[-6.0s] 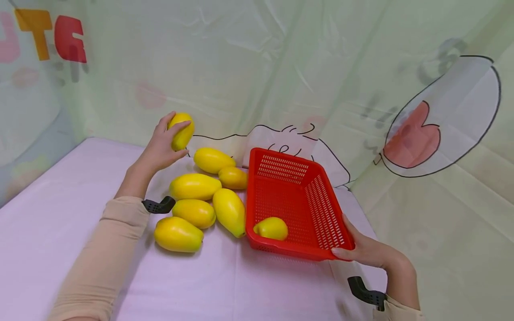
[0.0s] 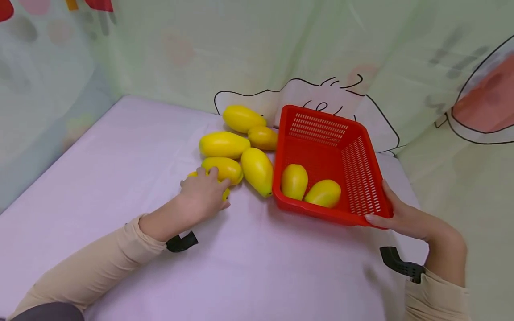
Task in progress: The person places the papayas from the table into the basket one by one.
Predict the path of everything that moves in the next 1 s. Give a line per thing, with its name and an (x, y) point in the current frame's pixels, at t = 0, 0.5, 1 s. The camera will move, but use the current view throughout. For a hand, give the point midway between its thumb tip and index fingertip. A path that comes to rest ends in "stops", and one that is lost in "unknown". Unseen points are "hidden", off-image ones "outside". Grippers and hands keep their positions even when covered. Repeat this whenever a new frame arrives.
yellow papaya: (207, 189) (203, 195) (202, 202)
left hand: (240, 195) (234, 202) (234, 211)

